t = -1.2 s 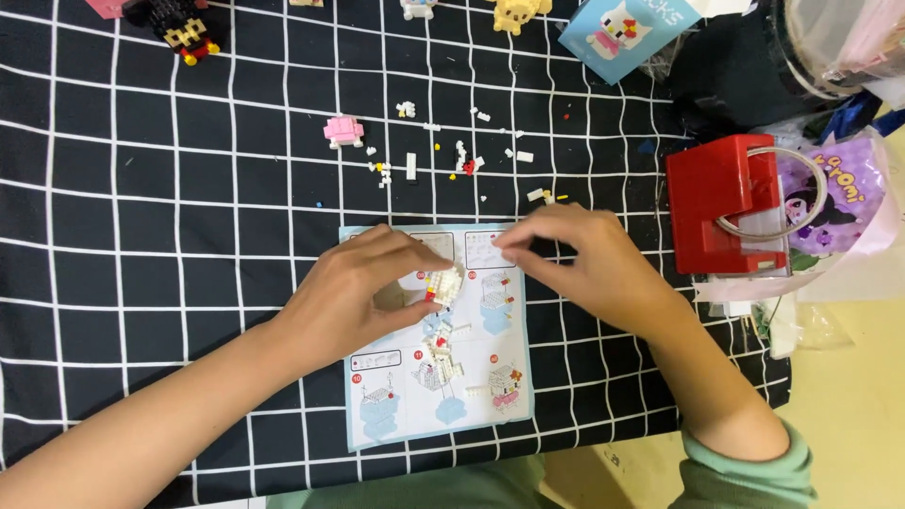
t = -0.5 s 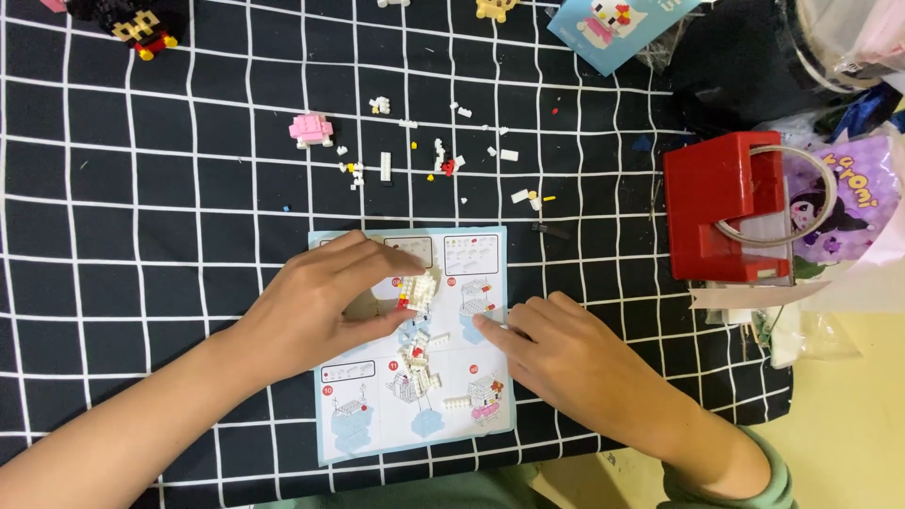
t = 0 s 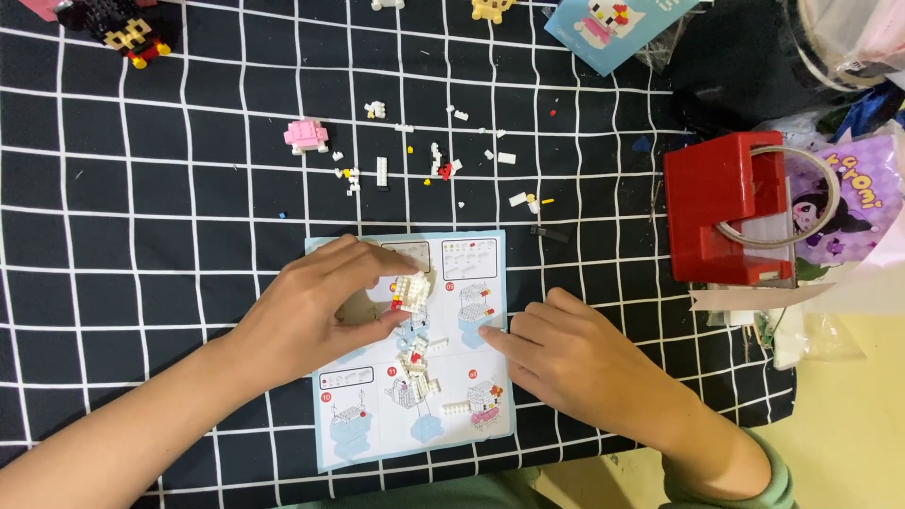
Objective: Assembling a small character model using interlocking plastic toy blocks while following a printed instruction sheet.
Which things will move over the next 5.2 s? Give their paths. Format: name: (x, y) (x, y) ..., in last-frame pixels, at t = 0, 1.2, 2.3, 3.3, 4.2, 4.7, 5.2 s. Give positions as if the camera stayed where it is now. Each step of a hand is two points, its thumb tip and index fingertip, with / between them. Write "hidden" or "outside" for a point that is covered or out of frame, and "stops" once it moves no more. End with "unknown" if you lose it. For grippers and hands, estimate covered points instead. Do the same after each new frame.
partly built white block model with red and yellow details: (412, 291) (399, 278) (408, 304) (412, 302) (413, 302) (412, 298) (410, 294)
left hand: (405, 321)/(413, 278) (396, 303)/(409, 259) (407, 327)/(416, 268) (409, 322)/(412, 261) (408, 325)/(420, 295) (409, 322)/(405, 297) (408, 319)/(404, 294)
right hand: (504, 359)/(484, 331) (398, 397)/(402, 373) (430, 309)/(417, 306) (430, 298)/(435, 243) (463, 292)/(462, 268) (428, 381)/(414, 377) (437, 397)/(437, 386)

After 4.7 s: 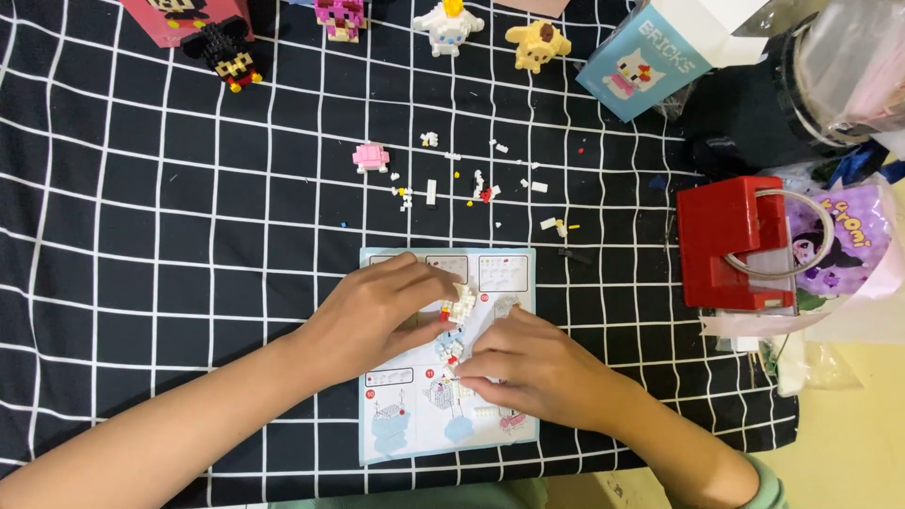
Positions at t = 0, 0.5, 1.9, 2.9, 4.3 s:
left hand: (454, 326)/(453, 303) (453, 323)/(453, 300) (450, 332)/(457, 287) (451, 335)/(459, 312) (455, 332)/(462, 325)
right hand: (467, 383)/(457, 376) (474, 398)/(474, 388) (471, 408)/(466, 406) (481, 343)/(463, 332) (476, 315)/(465, 297)

